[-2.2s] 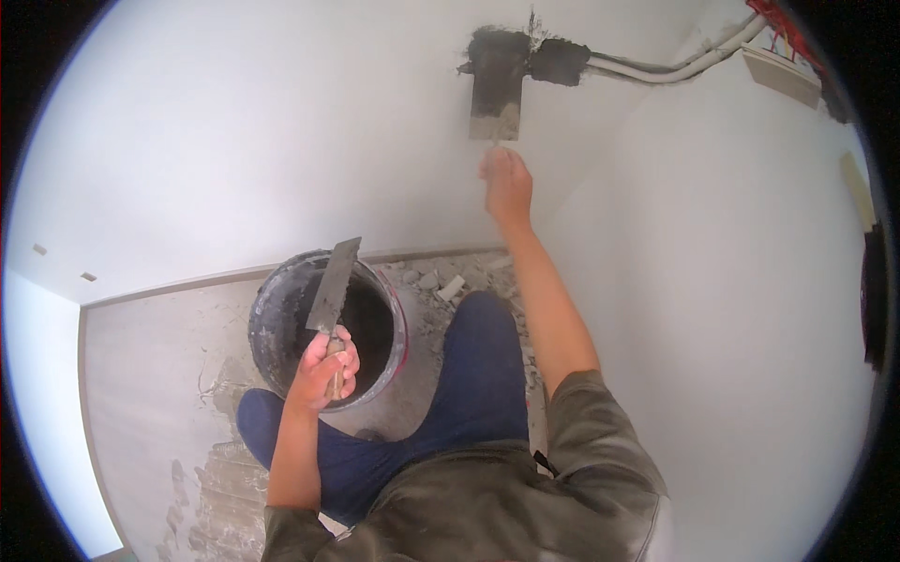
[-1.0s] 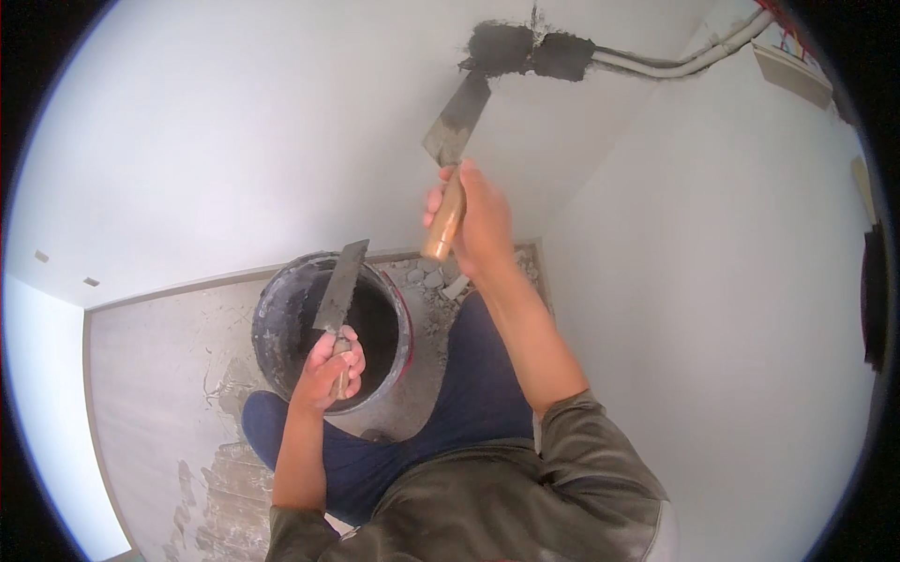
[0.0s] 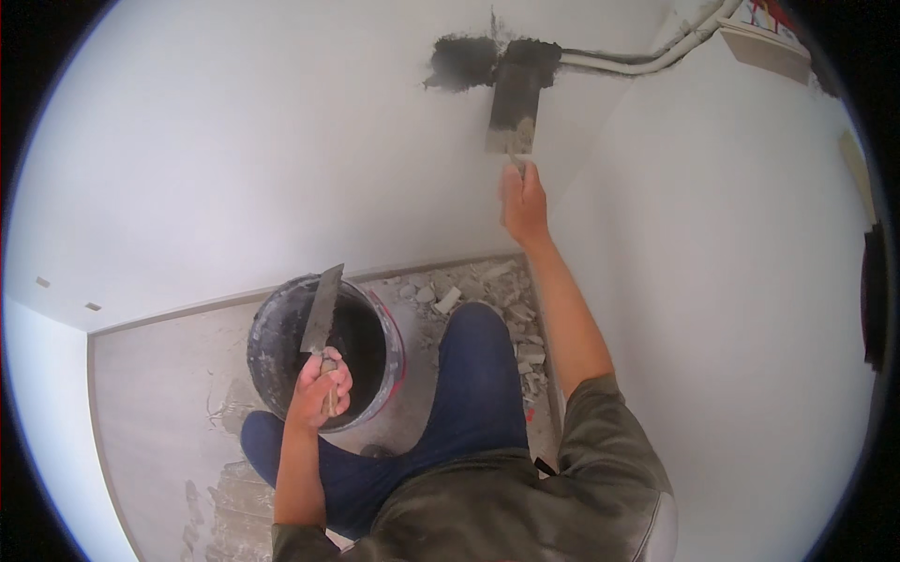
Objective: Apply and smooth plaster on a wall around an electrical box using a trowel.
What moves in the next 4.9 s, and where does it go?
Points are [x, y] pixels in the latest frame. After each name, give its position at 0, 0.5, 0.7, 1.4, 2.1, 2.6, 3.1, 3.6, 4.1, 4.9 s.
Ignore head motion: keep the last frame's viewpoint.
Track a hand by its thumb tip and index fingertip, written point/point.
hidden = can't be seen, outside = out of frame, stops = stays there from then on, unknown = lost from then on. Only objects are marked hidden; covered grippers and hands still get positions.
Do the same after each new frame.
wooden-handled trowel with a pale patch on its blade: [512, 119] [532, 147] [580, 140] [531, 40] [515, 33] [547, 34] [599, 56] [502, 103] [471, 111] [524, 111]
right hand: [511, 166]/[508, 175] [534, 193]/[541, 188] [609, 190]/[618, 180] [567, 23]/[581, 17] outside [572, 12]/[571, 8] [621, 89]/[638, 95] [524, 128]/[498, 140] [486, 137]/[464, 153] [525, 164]/[520, 158]

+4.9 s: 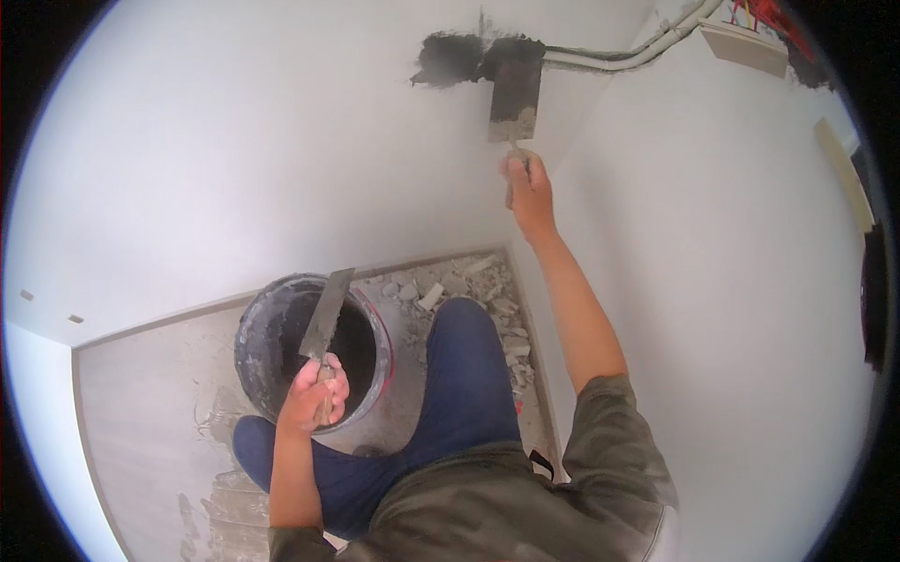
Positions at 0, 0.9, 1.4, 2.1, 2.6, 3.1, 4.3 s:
wooden-handled trowel with a pale patch on its blade: [513, 110] [561, 101] [519, 42] [532, 47] [542, 106] [546, 146] [518, 127]
right hand: [514, 162]/[508, 156] [591, 128]/[601, 121] outside [544, 22]/[553, 17] outside [553, 181]/[540, 184] [513, 175]/[506, 181]

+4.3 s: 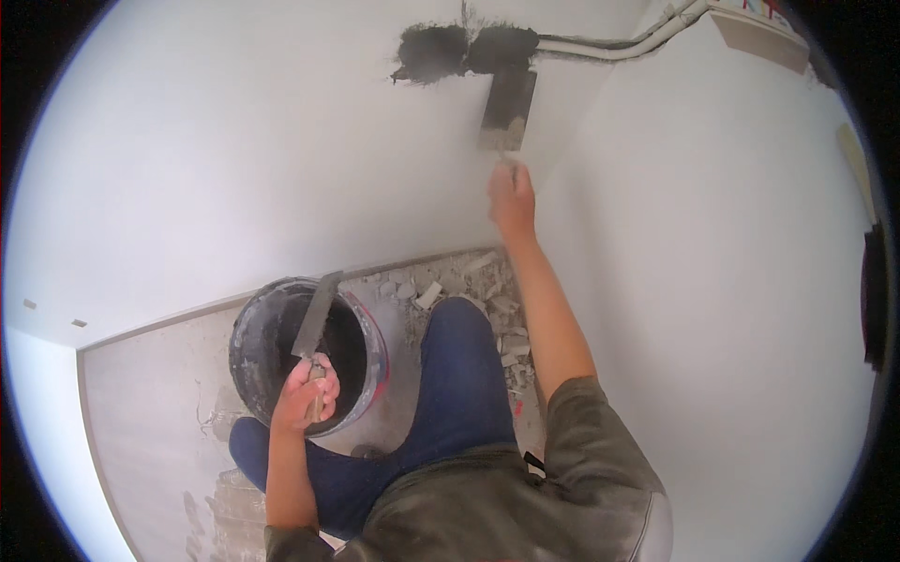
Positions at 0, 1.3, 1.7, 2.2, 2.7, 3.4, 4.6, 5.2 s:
wooden-handled trowel with a pale patch on its blade: [505, 121] [472, 146] [476, 170] [383, 310] [334, 338] [341, 309] [683, 78] [693, 80]
wooden-handled trowel with an all-grey blade: [314, 323] [315, 323] [312, 328] [276, 316] [224, 335] [268, 341] [265, 332] [270, 331]
left hand: [323, 384]/[324, 366] [323, 384]/[326, 364] [325, 385]/[327, 367] [312, 361]/[307, 353] [283, 352]/[280, 348] [253, 370]/[249, 355] [281, 369]/[266, 348] [285, 373]/[273, 353]
right hand: [501, 170]/[495, 177] [472, 191]/[471, 193] [478, 214]/[479, 214] [430, 345]/[424, 324] [388, 364]/[369, 346] [401, 323]/[382, 308] [664, 133]/[675, 125] [684, 109]/[679, 124]

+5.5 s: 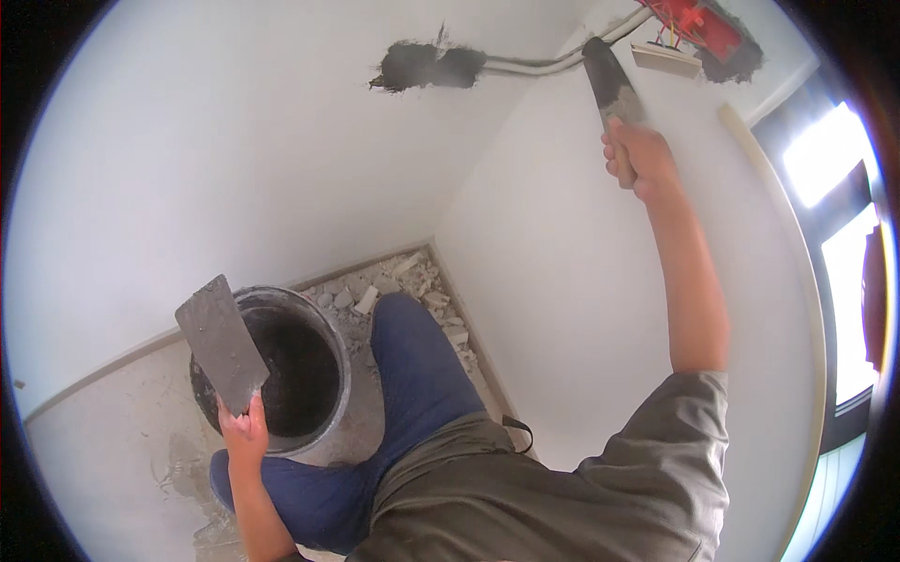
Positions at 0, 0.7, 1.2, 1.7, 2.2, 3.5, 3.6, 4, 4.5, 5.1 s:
wooden-handled trowel with a pale patch on its blade: [616, 96] [541, 149] [440, 241] [349, 332] [291, 396] [297, 305] [273, 306] [314, 298] [278, 309] [256, 320]
wooden-handled trowel with an all-grey blade: [226, 354] [211, 324] [179, 355] [186, 349] [161, 358] [233, 356] [244, 358] [211, 376] [216, 356] [237, 362]
left hand: [251, 398]/[236, 379] [253, 374]/[249, 378] [215, 378]/[206, 372] [215, 371]/[209, 364] [198, 387]/[196, 376] [275, 415]/[272, 402] [279, 424]/[278, 412] [269, 407]/[270, 399] [271, 375]/[262, 365] [272, 388]/[259, 378]
right hand: [610, 120]/[605, 130] [557, 203]/[550, 199] [311, 350]/[313, 348] [325, 375]/[320, 371] [310, 366]/[312, 353] [358, 337]/[340, 340] [341, 309]/[319, 335] [369, 333]/[358, 321] [359, 317]/[333, 296] [311, 338]/[308, 317]

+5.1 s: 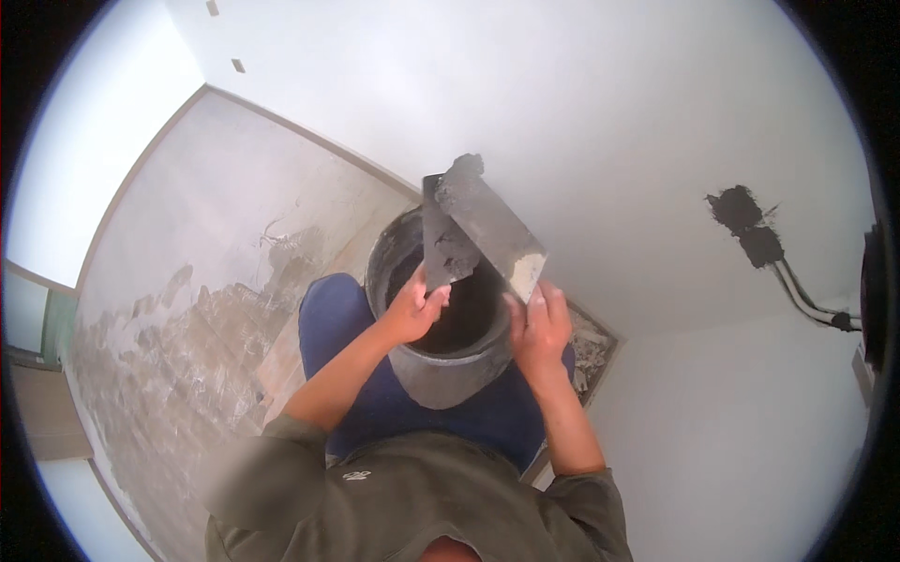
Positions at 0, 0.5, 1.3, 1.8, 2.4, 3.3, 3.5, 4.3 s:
wooden-handled trowel with a pale patch on its blade: [501, 242] [668, 300] [819, 357] [820, 359] [828, 358] [521, 295] [525, 286] [529, 291]
wooden-handled trowel with an all-grey blade: [446, 246] [441, 235] [443, 233] [433, 225] [443, 228] [437, 206] [429, 195] [465, 248]
left hand: [445, 288]/[446, 272] [441, 290]/[443, 283] [441, 292]/[445, 282] [435, 284]/[440, 273] [437, 288]/[443, 276] [454, 265]/[458, 278] [453, 264]/[458, 262] [417, 264]/[433, 251]
right hand: [516, 297]/[534, 283] [643, 353]/[664, 354] [794, 374]/[789, 386] [803, 373]/[793, 383] [811, 372]/[803, 386] [546, 355]/[553, 338] [553, 344]/[561, 328] [547, 343]/[559, 325]

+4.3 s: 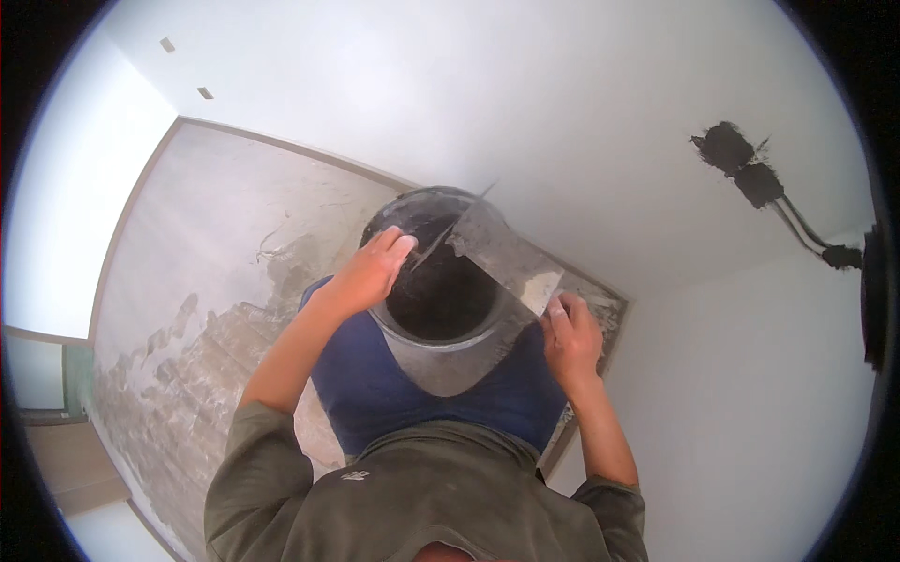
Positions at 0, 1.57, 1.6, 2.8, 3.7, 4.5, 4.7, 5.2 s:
wooden-handled trowel with a pale patch on its blade: [516, 267] [822, 315] [823, 315] [832, 316] [814, 338] [854, 333] stops
wooden-handled trowel with an all-grey blade: [444, 235] [767, 287] [768, 283] [789, 268] [803, 273] [810, 273] stops
left hand: [399, 259]/[412, 243] [750, 307]/[743, 316] [751, 305]/[743, 312] [776, 275]/[765, 272] [792, 276]/[780, 277] [798, 260]/[786, 266] [802, 258]/[790, 264] [802, 261]/[789, 258]
right hand: [544, 317]/[552, 298] [800, 362]/[793, 370] [800, 363]/[792, 371] [816, 315]/[803, 314] [786, 367]/[797, 356] [840, 369]/[839, 355] [844, 367]/[837, 357] [851, 376]/[844, 367]

